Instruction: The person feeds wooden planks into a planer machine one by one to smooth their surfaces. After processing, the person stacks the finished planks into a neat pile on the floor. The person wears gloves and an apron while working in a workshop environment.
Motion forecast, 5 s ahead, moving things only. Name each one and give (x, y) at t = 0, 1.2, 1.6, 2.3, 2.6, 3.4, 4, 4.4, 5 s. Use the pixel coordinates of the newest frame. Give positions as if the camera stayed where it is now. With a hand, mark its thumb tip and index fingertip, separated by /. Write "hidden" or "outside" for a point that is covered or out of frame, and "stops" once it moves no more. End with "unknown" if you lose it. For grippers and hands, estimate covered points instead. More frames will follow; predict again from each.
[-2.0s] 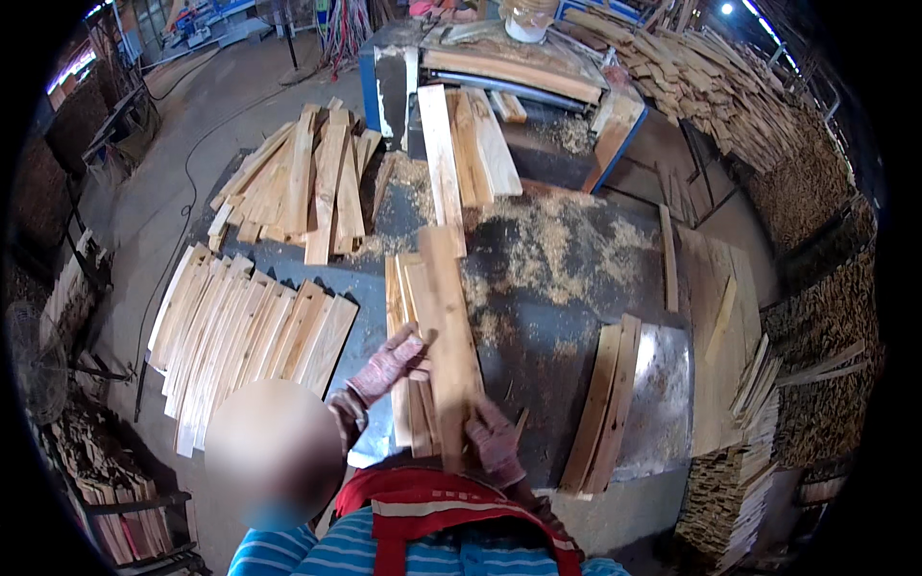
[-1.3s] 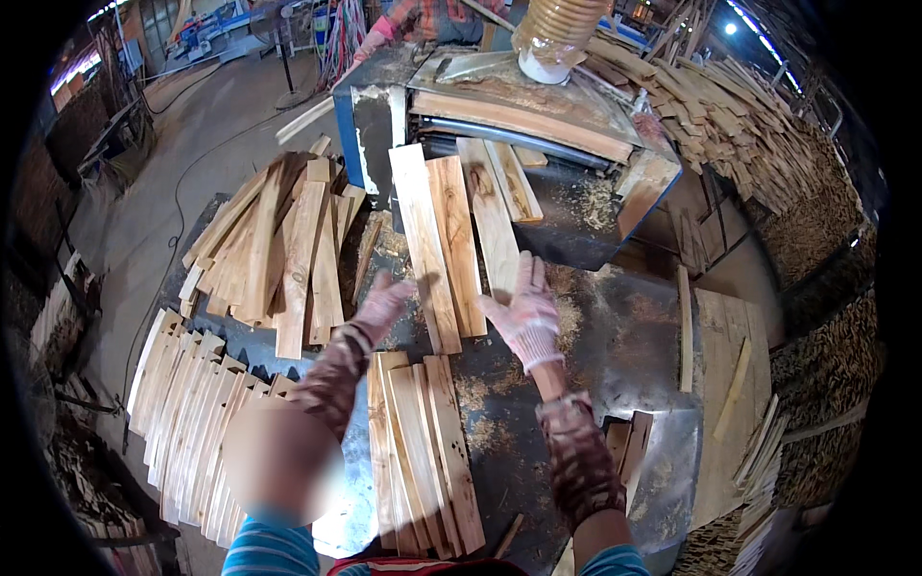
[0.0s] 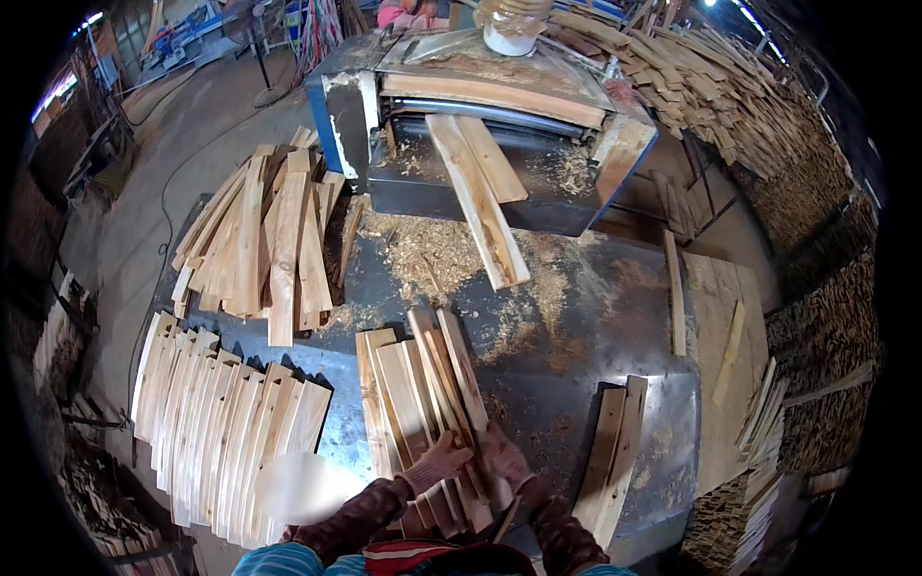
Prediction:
pale wooden plank: (470, 396) (442, 428) (442, 428) (442, 428) (442, 428) (442, 428) (442, 428) (442, 428) hidden
brown-grained wooden plank: (444, 399) (423, 423) (423, 423) hidden hidden hidden hidden hidden hidden
dark-streaked wooden plank: (478, 202) (368, 368) (262, 248) (245, 232) (245, 232) hidden hidden hidden hidden
tan wooden plank: (493, 158) (493, 158) (479, 168) (544, 447) (580, 482) (593, 469) (590, 484) stops
streaked wooden plank: hidden (521, 146) (521, 146) (521, 146) (521, 146) (500, 207) (479, 318) (469, 373) (454, 429)
left hand: (459, 446)/(460, 430) (377, 404)/(385, 400) (245, 261)/(255, 261) (342, 383)/(344, 381) (403, 333)/(405, 334) (477, 281)/(483, 285) (468, 450)/(471, 437) (375, 462)/(367, 448) (391, 462)/(356, 450)
right hand: (478, 441)/(491, 420) (419, 441)/(417, 425) (489, 248)/(513, 214) (536, 499)/(555, 487) (573, 525)/(598, 516) (579, 508)/(613, 494) (463, 420)/(483, 396) (488, 456)/(469, 441) (466, 469)/(481, 445)

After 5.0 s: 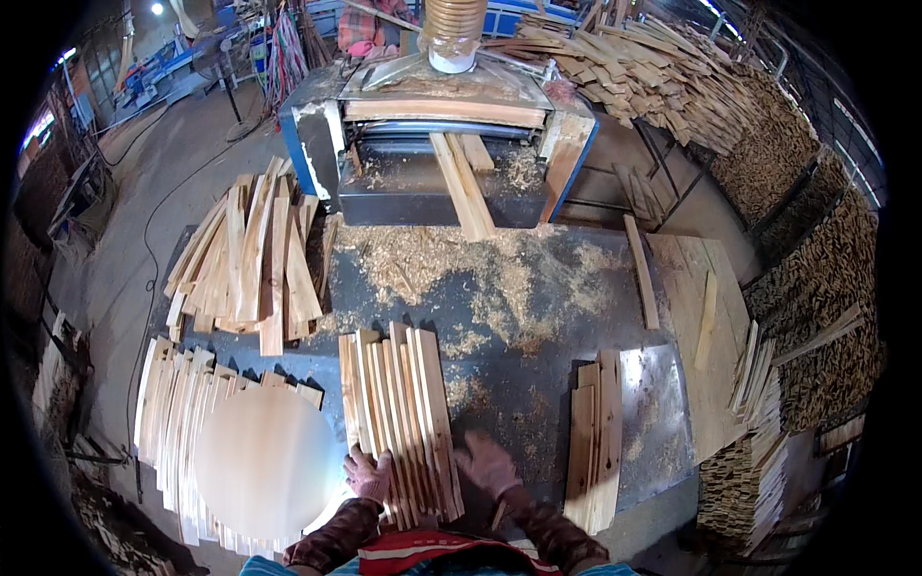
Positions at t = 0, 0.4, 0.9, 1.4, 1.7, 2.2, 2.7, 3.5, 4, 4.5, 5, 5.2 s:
split wooden plank: (461, 184) (464, 188) (467, 313) (388, 331) (390, 322) (395, 332) (412, 403) (435, 463) (433, 470) (354, 367) (276, 250) (276, 250)
knotty wooden plank: (477, 151) (477, 151) (477, 151) (477, 151) (487, 188) (471, 256) (494, 417) (498, 467) (485, 439) (499, 433) (444, 417) (396, 429)
left hand: (385, 457)/(352, 450) (388, 461)/(354, 450) (396, 446)/(358, 421) (411, 425)/(421, 420) (410, 419)/(419, 413) (412, 427)/(421, 421) (415, 460)/(428, 449) (421, 483)/(445, 482) (421, 518)/(435, 509) (359, 472)/(362, 451) (396, 433)/(404, 431) (406, 457)/(417, 451)
right hand: (454, 452)/(467, 430) (463, 252)/(490, 225) (456, 413)/(488, 380) (466, 402)/(481, 376) (481, 253)/(511, 224) (462, 351)/(501, 314) (490, 456)/(486, 449) (495, 495)/(483, 485) (486, 486)/(482, 479) (507, 485)/(501, 488) (493, 487)/(486, 483) (474, 493)/(469, 487)

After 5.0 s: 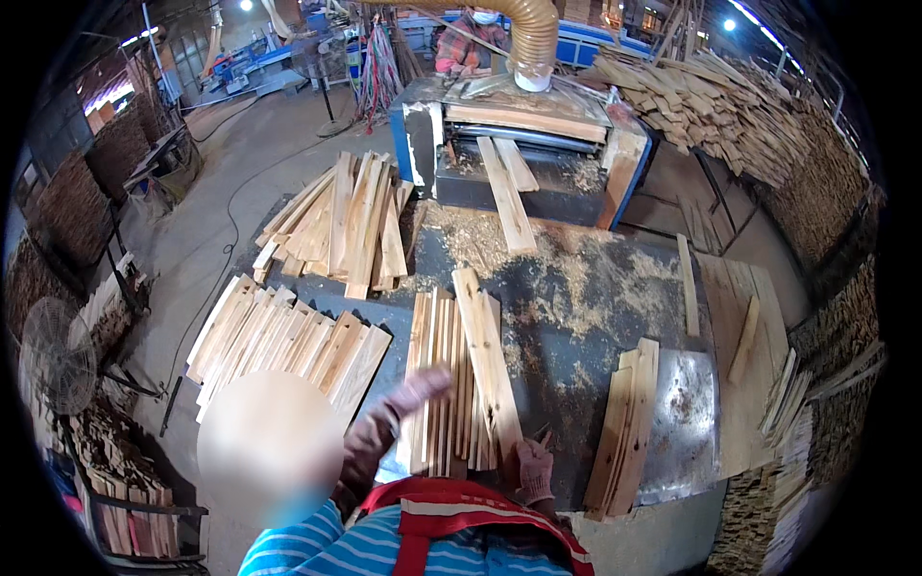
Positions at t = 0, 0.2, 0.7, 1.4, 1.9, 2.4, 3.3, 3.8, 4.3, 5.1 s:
split wooden plank: (367, 219) (367, 219) (367, 219) (367, 219) (364, 214) (359, 220) (378, 234) (410, 305) (400, 309) (475, 374)
knotty wooden plank: (487, 367) (443, 369) (342, 292) (313, 203) (313, 203) (313, 203) hidden hidden hidden hidden
smooth wooden plank: (517, 164) (517, 164) (517, 164) (517, 164) (517, 164) (483, 184) (523, 333) (520, 348) stops
left hand: (442, 369)/(449, 372) (448, 388)/(458, 391) (308, 284)/(318, 283) (369, 288)/(349, 256) (362, 271)/(349, 253) (336, 259)/(362, 252) (388, 302)/(391, 281) (430, 337)/(433, 334) (432, 353)/(426, 347) (448, 280)/(446, 285)
right hand: (520, 444)/(514, 441) (501, 446)/(498, 443) (506, 412)/(501, 413) (514, 395)/(512, 398) (509, 380)/(505, 388) (513, 224)/(511, 233) (498, 378)/(506, 371) (450, 394)/(448, 387) (433, 398)/(443, 374) (469, 426)/(478, 420)

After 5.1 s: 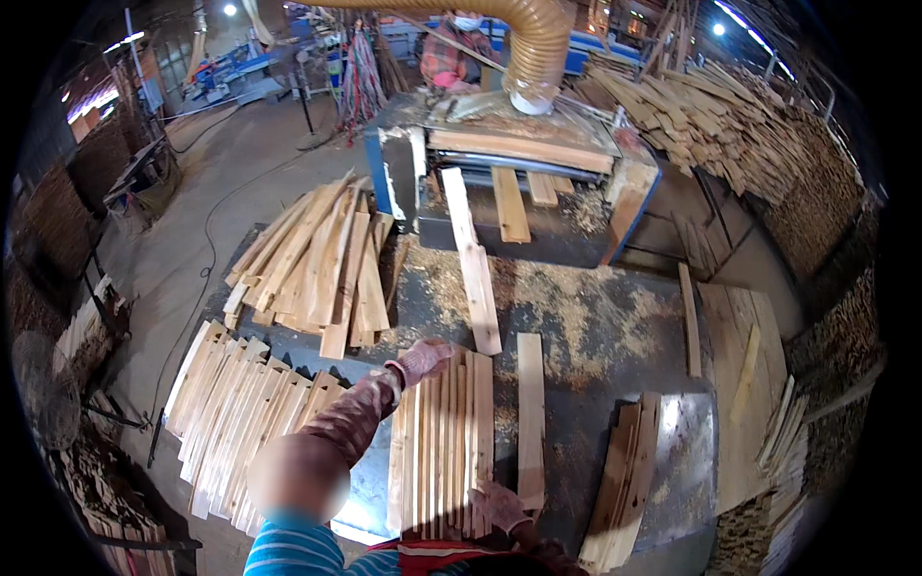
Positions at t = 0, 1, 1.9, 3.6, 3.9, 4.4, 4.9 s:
notched pale wooden plank: (471, 259) (402, 230) (347, 252) (347, 252) hidden hidden hidden
smooth wooden plank: (530, 418) (537, 413) (538, 414) (510, 450) (510, 450) hidden hidden
yellowish wooden plank: (510, 204) (510, 204) (545, 258) hidden hidden hidden hidden
pinkish knotty wooden plank: (542, 187) (542, 187) (542, 187) (542, 187) (539, 301) (530, 350) (523, 414)
yellowish wooden plank: (562, 183) (562, 183) (562, 183) (562, 183) (562, 183) (576, 300) (521, 435)
left hand: (453, 343)/(450, 348) (404, 274)/(403, 272) (490, 310)/(495, 310) (515, 352)/(494, 328) (548, 332)/(533, 329) (517, 393)/(515, 400) (494, 430)/(487, 419)
right hand: (472, 491)/(481, 482) (545, 464)/(560, 455) (522, 466)/(538, 453) (524, 472)/(529, 455) (586, 308)/(606, 288) (575, 371)/(566, 362) (498, 500)/(518, 480)

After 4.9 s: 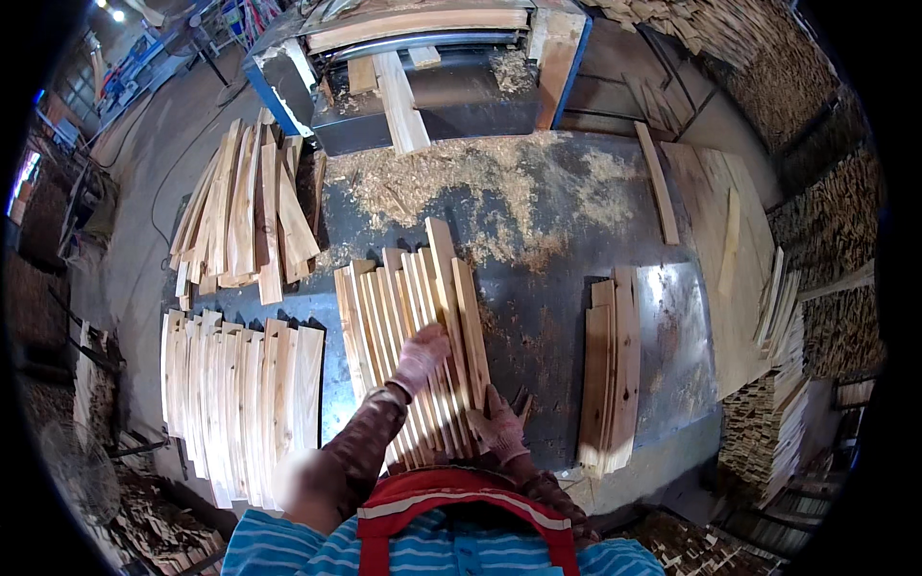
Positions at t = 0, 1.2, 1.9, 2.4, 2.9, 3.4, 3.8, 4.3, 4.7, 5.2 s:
yellowish wooden plank: (471, 338) (512, 288) (469, 340) (484, 371) (484, 371) (484, 371) hidden hidden hidden hidden
whitish wooden plank: (401, 101) (402, 306) (383, 308) (353, 258) (313, 292) (300, 296) (307, 329) (294, 353) (325, 340) (482, 367)
white plank with brown tip: (424, 56) (424, 56) (424, 56) (424, 56) (374, 111) (387, 124) (395, 220) (208, 180) (199, 197) (199, 197)
left hand: (446, 336)/(439, 324) (404, 381)/(412, 374) (405, 395)/(408, 379) (391, 348)/(395, 333) (348, 343)/(362, 330) (344, 389)/(346, 383) (336, 396)/(345, 401) (342, 393)/(351, 387) (413, 407)/(409, 385) (358, 383)/(340, 376)
right hand: (473, 412)/(491, 385) (524, 364)/(515, 348) (464, 407)/(497, 374) (475, 312)/(501, 285) (431, 179)/(448, 161) (415, 170)/(449, 141) (425, 315)/(449, 278) (234, 245)/(274, 190) (371, 380)/(389, 323) (490, 432)/(512, 396)

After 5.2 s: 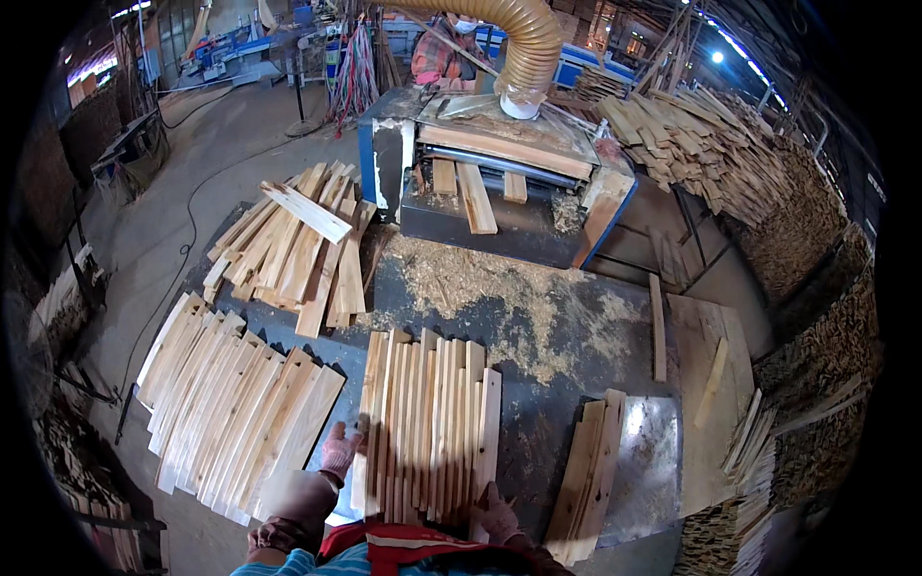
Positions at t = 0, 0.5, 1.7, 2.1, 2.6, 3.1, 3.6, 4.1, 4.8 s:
whitish wooden plank: (487, 446) (491, 470) (491, 470) (491, 470) (491, 470) hidden hidden hidden hidden
wide pale wooden plank: (475, 197) (475, 197) (437, 289) (404, 304) (490, 321) (493, 454) (500, 452) stops
brown-grained wooden plank: hidden (480, 176) (480, 176) (480, 176) (480, 176) (475, 226) (467, 258) (452, 268) (450, 299)
tan wooden plank: (514, 187) (514, 187) (514, 187) (514, 187) (514, 187) (514, 187) (530, 201) (519, 207) (503, 257)
left hand: (363, 431)/(345, 421) (386, 266)/(377, 261) (441, 308)/(442, 308) (404, 304)/(410, 306) (401, 305)/(412, 306) (460, 273)/(461, 277) (428, 352)/(433, 352) (432, 372)/(435, 372) (443, 401)/(445, 388)
right hand: (471, 508)/(497, 484) (475, 301)/(500, 275) (469, 387)/(492, 345) (504, 372)/(520, 349) (510, 410)/(506, 399) (497, 509)/(504, 512) (505, 236)/(536, 229) (508, 254)/(537, 247) (489, 334)/(509, 325)

